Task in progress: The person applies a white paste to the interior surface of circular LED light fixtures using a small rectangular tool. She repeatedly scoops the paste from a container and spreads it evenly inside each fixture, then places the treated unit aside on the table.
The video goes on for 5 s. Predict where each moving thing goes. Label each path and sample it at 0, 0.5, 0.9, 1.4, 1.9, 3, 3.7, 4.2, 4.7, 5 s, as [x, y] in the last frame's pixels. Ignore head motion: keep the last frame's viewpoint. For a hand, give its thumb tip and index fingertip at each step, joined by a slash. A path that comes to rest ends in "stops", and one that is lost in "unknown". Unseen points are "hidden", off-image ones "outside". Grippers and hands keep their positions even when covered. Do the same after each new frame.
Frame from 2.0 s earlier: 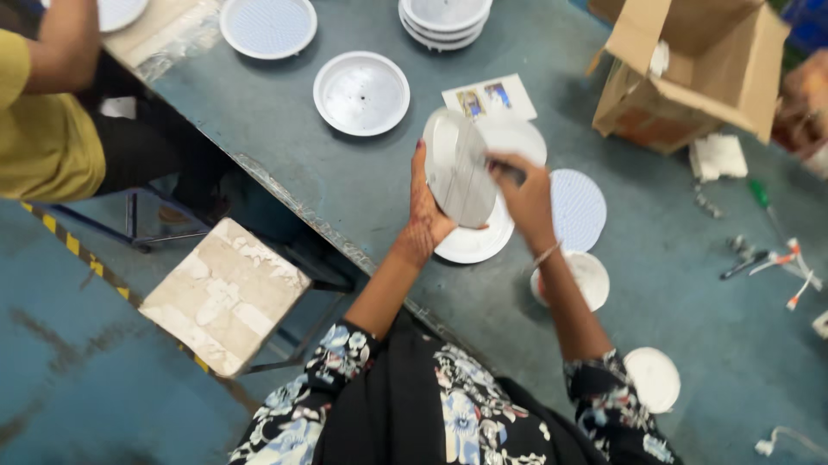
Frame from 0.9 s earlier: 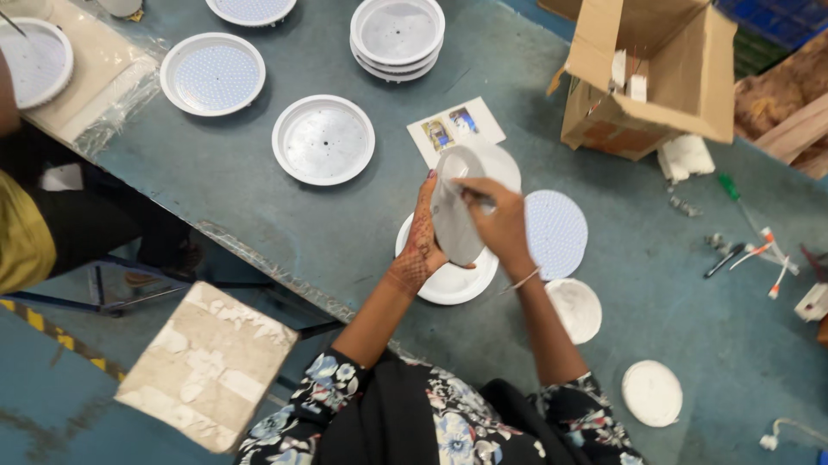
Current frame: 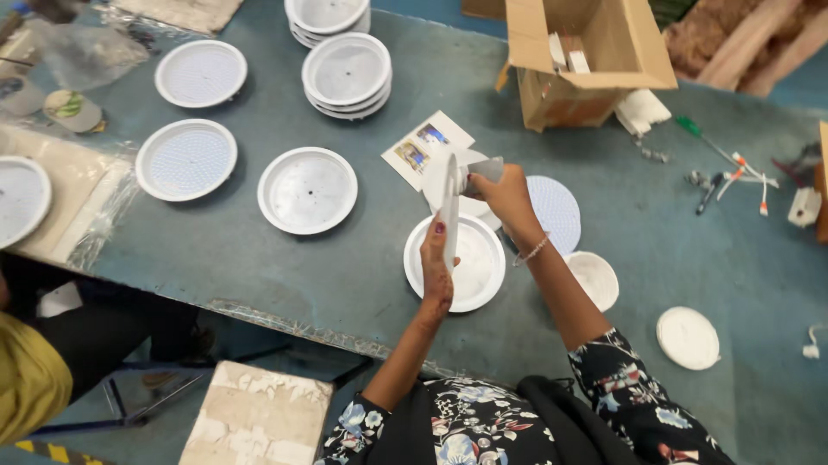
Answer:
round LED board with metal back: [449, 211] [454, 190] [470, 176] [467, 175] [451, 201] [441, 199] [459, 224] hidden hidden hidden
small rectangular scraper: [481, 173] [478, 161] [504, 172] [497, 165] [465, 204] [482, 212] [480, 221] [479, 203] [476, 193] [468, 227]
left hand: [425, 222]/[443, 203] [435, 205]/[447, 189] [458, 205]/[467, 183] [462, 201]/[466, 184] [426, 190]/[454, 188] [409, 179]/[446, 174] [449, 201]/[451, 176] unknown
right hand: [470, 174]/[468, 173] [466, 167]/[469, 154] [494, 172]/[499, 166] [482, 169]/[487, 161] [454, 200]/[445, 185] [481, 216]/[471, 201] [469, 228]/[469, 209] [474, 208]/[468, 194] [477, 199]/[471, 186] [472, 227]/[464, 216]

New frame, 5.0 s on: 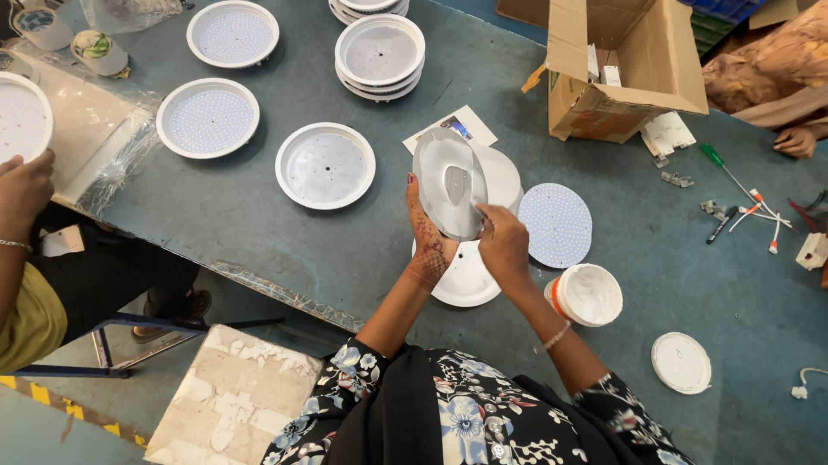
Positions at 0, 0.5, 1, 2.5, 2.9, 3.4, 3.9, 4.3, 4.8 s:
small rectangular scraper: [481, 217] [495, 176] [512, 180] [528, 173] [496, 199] [507, 204] [492, 263] [531, 194] [526, 236]
right hand: [486, 218]/[479, 205] [492, 175]/[483, 163] [509, 187]/[500, 174] [516, 176]/[527, 182] [488, 198]/[487, 180] [501, 205]/[493, 192] [497, 263]/[480, 246] [531, 199]/[520, 185] [536, 243]/[522, 224]

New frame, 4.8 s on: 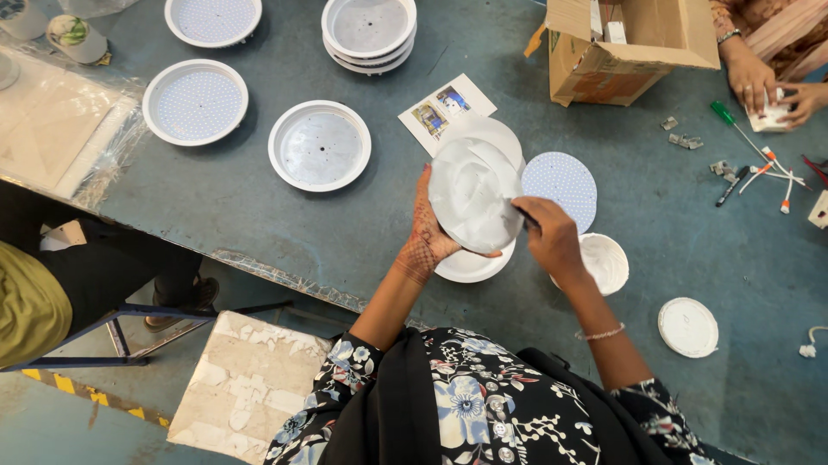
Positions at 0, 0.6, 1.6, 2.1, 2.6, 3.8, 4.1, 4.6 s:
round LED board with metal back: [475, 195] [461, 175] [463, 174] [467, 176] [468, 187] [473, 189] [471, 178] [455, 176]
small rectangular scraper: [521, 212] [505, 204] [484, 205] [456, 186] [468, 216] [497, 194] [489, 198] [503, 182]
left hand: [433, 164]/[483, 172] [418, 165]/[459, 160] [420, 171]/[454, 163] [425, 168]/[466, 162] [421, 167]/[471, 165] [426, 163]/[470, 154] [419, 161]/[462, 148] [398, 161]/[449, 145]
right hand: [531, 218]/[516, 200] [501, 206]/[498, 192] [484, 210]/[481, 197] [466, 192]/[452, 171] [479, 224]/[461, 204] [501, 197]/[493, 184] [491, 206]/[480, 192] [502, 190]/[496, 177]

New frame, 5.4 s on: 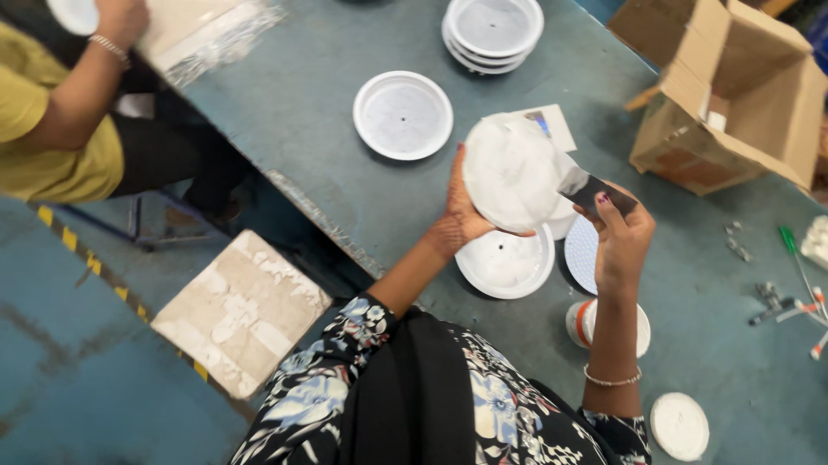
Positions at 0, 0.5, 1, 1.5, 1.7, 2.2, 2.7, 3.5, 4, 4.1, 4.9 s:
round LED board with metal back: [511, 173] [494, 162] [471, 181] [487, 166] [506, 202] [513, 253] [511, 255] [318, 115] [493, 109] stops
small rectangular scraper: [595, 194] [537, 209] [515, 215] [630, 295] [682, 338] [700, 373] [718, 389] [715, 393] [630, 396] [606, 386] [588, 378]
white round light housing: [505, 249] [505, 249] [505, 249] [505, 249] [505, 249] [505, 249] [489, 261] [302, 125] [465, 108] stops
white round light housing: [402, 115] [402, 115] [402, 115] [402, 115] [402, 115] [402, 115] [402, 115] [402, 115] [429, 164] [436, 176] [511, 284]
left hand: [453, 141]/[512, 143] [422, 140]/[486, 137] [421, 142]/[479, 142] [401, 155]/[452, 157] [465, 217]/[477, 205] [497, 303]/[497, 267] [439, 238]/[435, 234] [263, 168]/[269, 169] [358, 161]/[360, 157] [356, 180]/[362, 173] [427, 289]/[433, 281]
right hand: [602, 196]/[598, 185] [542, 220]/[537, 198] [531, 238]/[512, 220] [636, 312]/[632, 282] [679, 347]/[688, 327] [704, 390]/[708, 370] [718, 409]/[722, 385] [709, 418]/[718, 397] [631, 396]/[632, 386] [608, 388]/[609, 378] [584, 374]/[584, 367]

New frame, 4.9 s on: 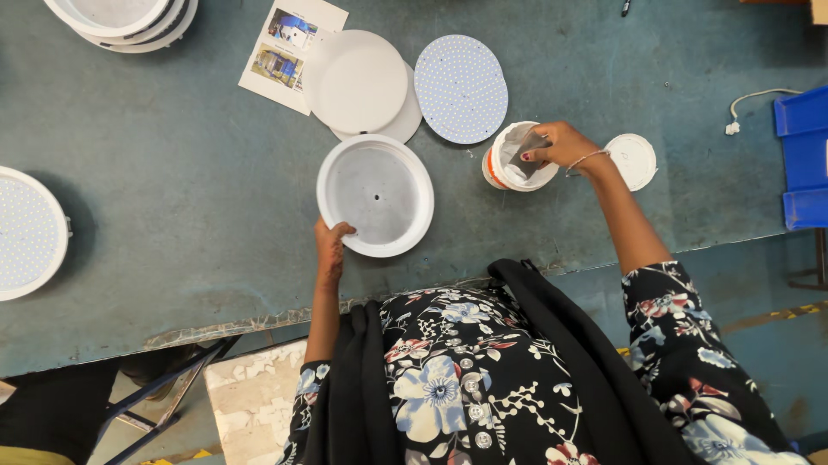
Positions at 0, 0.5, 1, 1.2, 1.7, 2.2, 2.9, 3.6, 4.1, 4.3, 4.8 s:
small rectangular scraper: [530, 156] [535, 144] [543, 136] [478, 139] [401, 160] [415, 129] [379, 138] [404, 187] [409, 186] [400, 203] [414, 157]
white round light housing: [375, 195] [389, 189] [393, 175] [396, 172] [390, 167] [387, 165] [386, 153] [375, 151] [386, 158] [388, 160] [384, 169]
left hand: [348, 227]/[348, 214] [350, 195]/[344, 188] [346, 173]/[348, 186] [348, 162]/[350, 188] [345, 154]/[346, 183] [368, 152]/[365, 140] [358, 117]/[357, 145] [332, 108]/[325, 139] [346, 125]/[346, 155] [354, 138]/[361, 154] [347, 153]/[353, 159]
right hand: [525, 158]/[521, 150] [540, 140]/[545, 129] [547, 140]/[536, 128] [488, 145]/[478, 130] [411, 187]/[399, 166] [412, 130]/[412, 129] [382, 144]/[370, 129] [426, 189]/[404, 179] [414, 193]/[407, 180] [396, 210]/[397, 196] [416, 159]/[407, 147]

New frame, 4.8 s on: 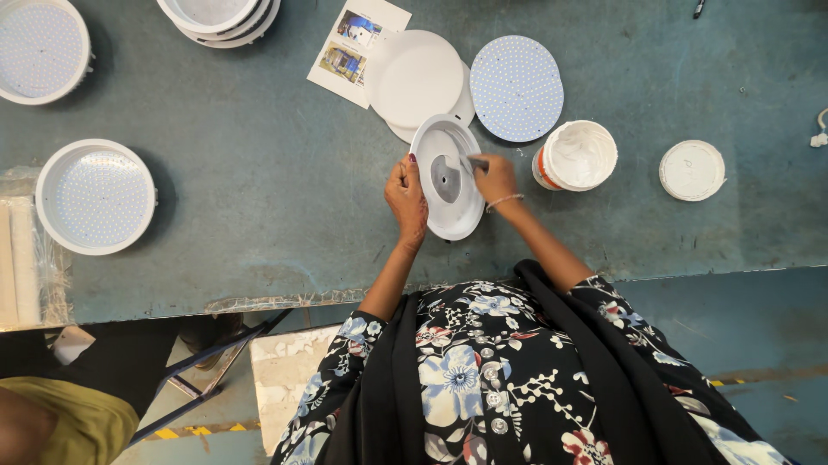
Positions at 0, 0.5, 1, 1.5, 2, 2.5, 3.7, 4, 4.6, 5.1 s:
small rectangular scraper: [475, 164] [469, 174] [476, 165] [457, 124] [463, 128] [425, 188] [459, 147] [452, 206] [454, 209] [466, 164]
left hand: [411, 158]/[416, 164] [409, 152]/[416, 156] [411, 155]/[416, 151] [419, 152]/[418, 141] [412, 148]/[416, 170] [413, 131]/[402, 159] [417, 129]/[408, 158] stops
right hand: [477, 167]/[469, 155] [466, 182]/[465, 176] [475, 169]/[483, 168] [453, 133]/[465, 129] [457, 140]/[470, 135] [438, 200]/[422, 185] [467, 152]/[458, 143] [462, 206]/[451, 196] [461, 212]/[453, 200] [470, 166]/[464, 158]

